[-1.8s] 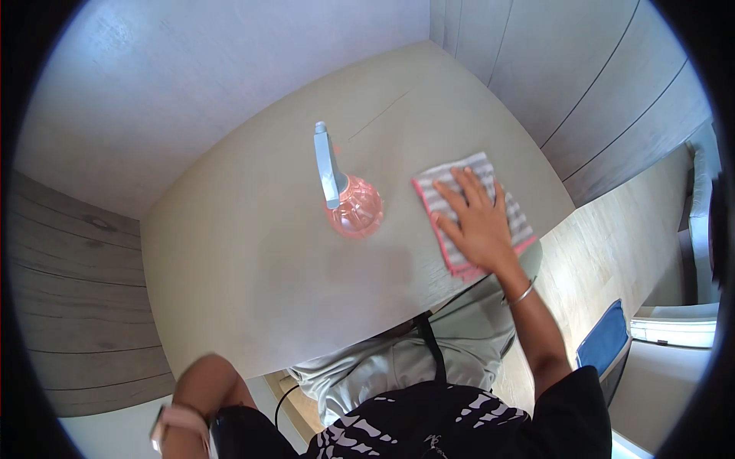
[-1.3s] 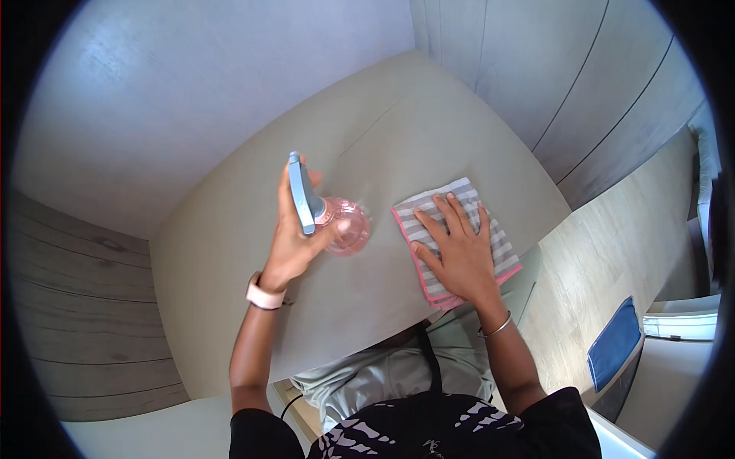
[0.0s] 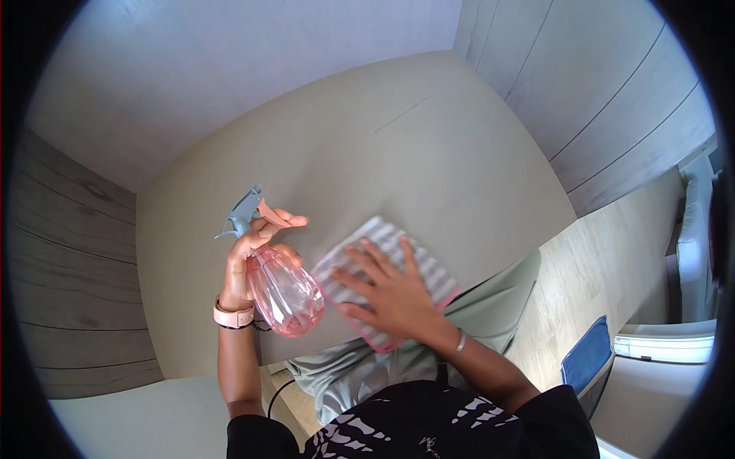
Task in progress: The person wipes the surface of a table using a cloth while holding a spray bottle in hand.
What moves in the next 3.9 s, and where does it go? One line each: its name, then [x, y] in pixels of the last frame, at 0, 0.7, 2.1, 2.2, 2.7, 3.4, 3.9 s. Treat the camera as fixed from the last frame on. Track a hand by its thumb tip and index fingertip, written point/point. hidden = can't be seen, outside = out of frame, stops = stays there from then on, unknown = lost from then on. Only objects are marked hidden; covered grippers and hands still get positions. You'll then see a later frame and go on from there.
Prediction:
grey and white striped cloth with pink trim: [385, 282] [462, 159] [440, 112] [484, 123] [504, 140] [340, 214] [449, 340]
pink spray bottle with blue nozzle: [277, 277] [228, 267] [252, 254] [237, 261] [209, 255] [202, 251] [185, 238]
left hand: [259, 231]/[288, 217] [212, 219]/[235, 207] [235, 196]/[258, 189] [226, 201]/[248, 194] [202, 179]/[232, 168] [194, 175]/[228, 159] [175, 165]/[201, 158]
right hand: [346, 309]/[338, 269] [428, 149]/[440, 126] [407, 107]/[414, 82] [455, 108]/[465, 90] [479, 115]/[494, 108] [293, 246]/[283, 207] [410, 366]/[402, 326]

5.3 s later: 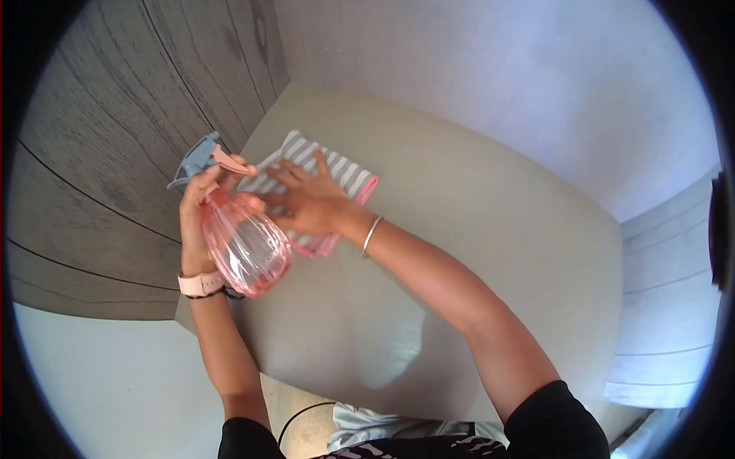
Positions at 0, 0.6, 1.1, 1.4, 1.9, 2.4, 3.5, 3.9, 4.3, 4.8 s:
grey and white striped cloth with pink trim: [307, 192] [390, 288] [525, 223] [500, 250] [520, 257] [441, 250] [471, 248] [471, 211] [567, 230] [565, 239]
pink spray bottle with blue nozzle: [238, 228] [234, 201] [287, 211] [364, 223] [404, 199] [374, 183] [353, 170] [351, 168] [361, 173] [357, 171]
left hand: [212, 162]/[242, 154] [204, 154]/[231, 139] [270, 162]/[296, 153] [362, 174]/[373, 161] [419, 174]/[404, 144] [382, 163]/[360, 136] [353, 142]/[330, 114] [350, 137]/[332, 113] [359, 139]/[338, 111] [359, 143]/[337, 111]
right hand: [275, 216]/[266, 189] [357, 327]/[337, 307] [487, 215]/[498, 185] [464, 237]/[480, 207] [487, 243]/[504, 217] [401, 249]/[411, 215] [431, 248]/[440, 214] [433, 217]/[436, 182] [543, 209]/[558, 186] [545, 213]/[564, 193]

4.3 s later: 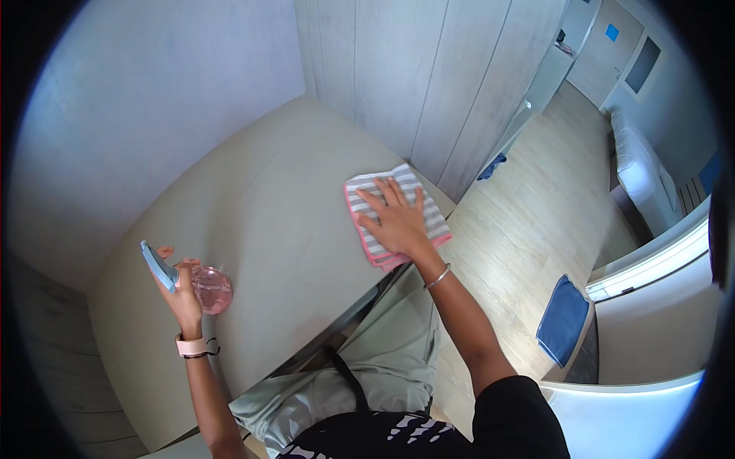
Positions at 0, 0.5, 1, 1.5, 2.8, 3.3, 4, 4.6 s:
grey and white striped cloth with pink trim: [396, 216] [397, 223] [380, 209] [282, 273] [311, 145] [355, 153] [402, 244] [278, 214]
pink spray bottle with blue nozzle: [200, 285] [193, 284] [216, 313] [198, 279] [275, 325] [244, 295] [257, 272] [165, 344]
left hand: [183, 261]/[164, 247] [183, 263]/[162, 248] [210, 291]/[186, 277] [192, 256]/[172, 242] [258, 296]/[241, 269] [233, 245]/[238, 239] [251, 220]/[263, 223] [135, 314]/[149, 300]
right hand: [358, 218]/[362, 191] [362, 219]/[370, 191] [340, 207]/[348, 180] [254, 301]/[242, 271] [275, 157]/[274, 137] [322, 158]/[324, 136] [365, 246]/[370, 215] [243, 221]/[250, 193]

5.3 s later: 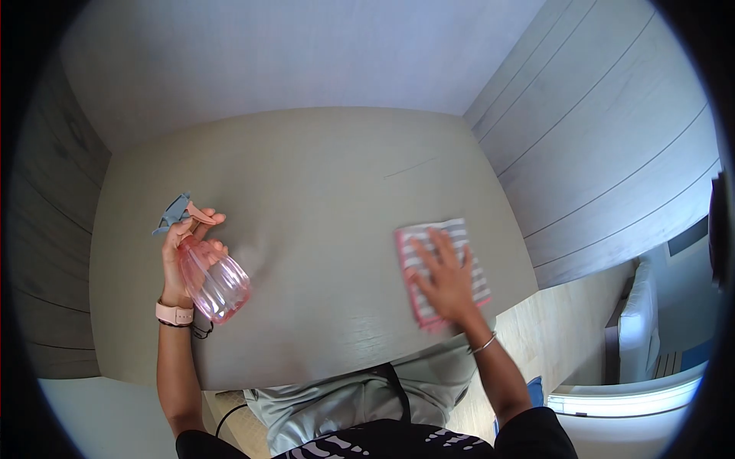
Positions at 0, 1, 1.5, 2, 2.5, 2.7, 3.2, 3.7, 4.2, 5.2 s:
grey and white striped cloth with pink trim: [442, 272] [279, 162] [382, 124] [467, 143] [497, 218] [495, 237] [342, 325] [388, 263] [418, 221] [414, 219]
pink spray bottle with blue nozzle: [208, 271] [223, 262] [226, 255] [232, 254] [224, 271] [227, 275] [231, 279] [225, 279] [228, 247] [132, 240]
left hand: [183, 218]/[207, 210] [201, 213]/[223, 209] [200, 208]/[222, 204] [207, 204]/[229, 200] [202, 221]/[224, 215] [204, 223]/[228, 217] [211, 229]/[235, 222] [200, 226]/[224, 222] [203, 202]/[225, 201] [111, 201]/[128, 195]
right hand: [411, 273]/[415, 240] [246, 168]/[248, 145] [359, 120]/[354, 106] [446, 132]/[451, 120] [476, 204]/[485, 186] [471, 224]/[483, 204] [303, 340]/[302, 297] unknown

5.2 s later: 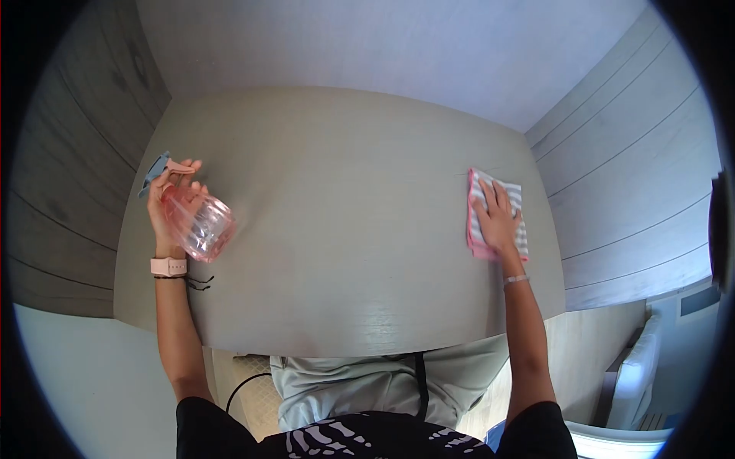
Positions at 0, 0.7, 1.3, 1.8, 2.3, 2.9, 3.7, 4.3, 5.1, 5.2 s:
grey and white striped cloth with pink trim: [496, 216] [313, 251] [435, 244] [418, 191] [384, 177] [352, 325] [395, 207] [303, 178] [322, 154] [307, 151]
pink spray bottle with blue nozzle: [194, 217] [207, 219] [199, 242] [255, 245] [279, 253] [254, 240] [233, 237] [241, 248] [242, 242] [247, 250]
left hand: [163, 174]/[186, 163] [178, 179]/[198, 168] [168, 204]/[188, 187] [227, 207]/[245, 192] [257, 214]/[273, 200] [231, 204]/[248, 185] [208, 199]/[224, 177] [208, 211]/[227, 188] [207, 210]/[225, 183] [215, 215]/[232, 190]
right hand: [472, 203]/[480, 182] [281, 276]/[267, 246] [415, 240]/[419, 219] [406, 173]/[415, 166] [366, 163]/[379, 149] [336, 356]/[320, 334] [376, 193]/[385, 179] [274, 186]/[270, 158] [303, 138]/[319, 126] [289, 136]/[306, 123]

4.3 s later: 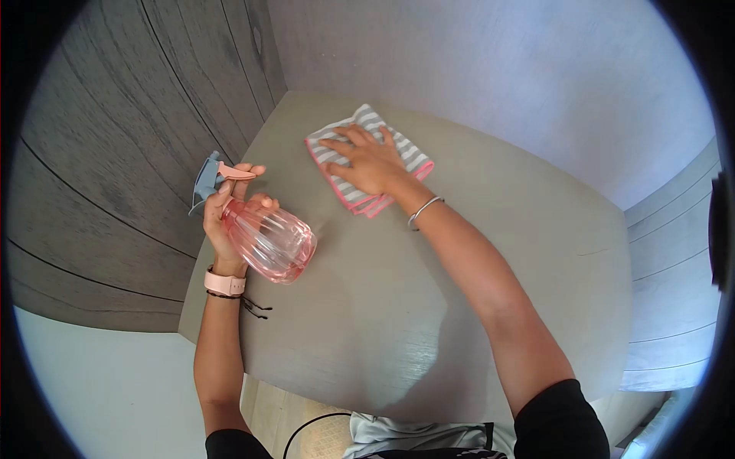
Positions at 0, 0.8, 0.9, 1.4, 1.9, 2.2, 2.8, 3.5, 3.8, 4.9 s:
grey and white striped cloth with pink trim: [369, 160] [404, 136] [384, 135] [332, 133] [324, 207] [371, 340] [530, 222] [559, 347] [617, 322] [589, 330]
pink spray bottle with blue nozzle: [263, 233] [262, 225] [263, 234] [282, 248] [227, 219] [238, 235] [277, 247] [453, 345] [495, 336] [369, 319]
left hand: [219, 187]/[245, 164] [216, 186]/[243, 159] [219, 189]/[246, 165] [235, 207]/[262, 180] [183, 173]/[216, 145] [192, 186]/[226, 159] [240, 195]/[276, 174] [507, 308]/[500, 300] [552, 309]/[541, 305] [340, 271]/[338, 223]
right hand: [328, 168]/[326, 140] [375, 119]/[396, 106] [356, 118]/[379, 104] [291, 134]/[306, 110] [286, 238]/[274, 205] [339, 380]/[315, 346] [486, 224]/[489, 187] [518, 368]/[526, 329] [598, 303]/[612, 279] [557, 327]/[570, 291]

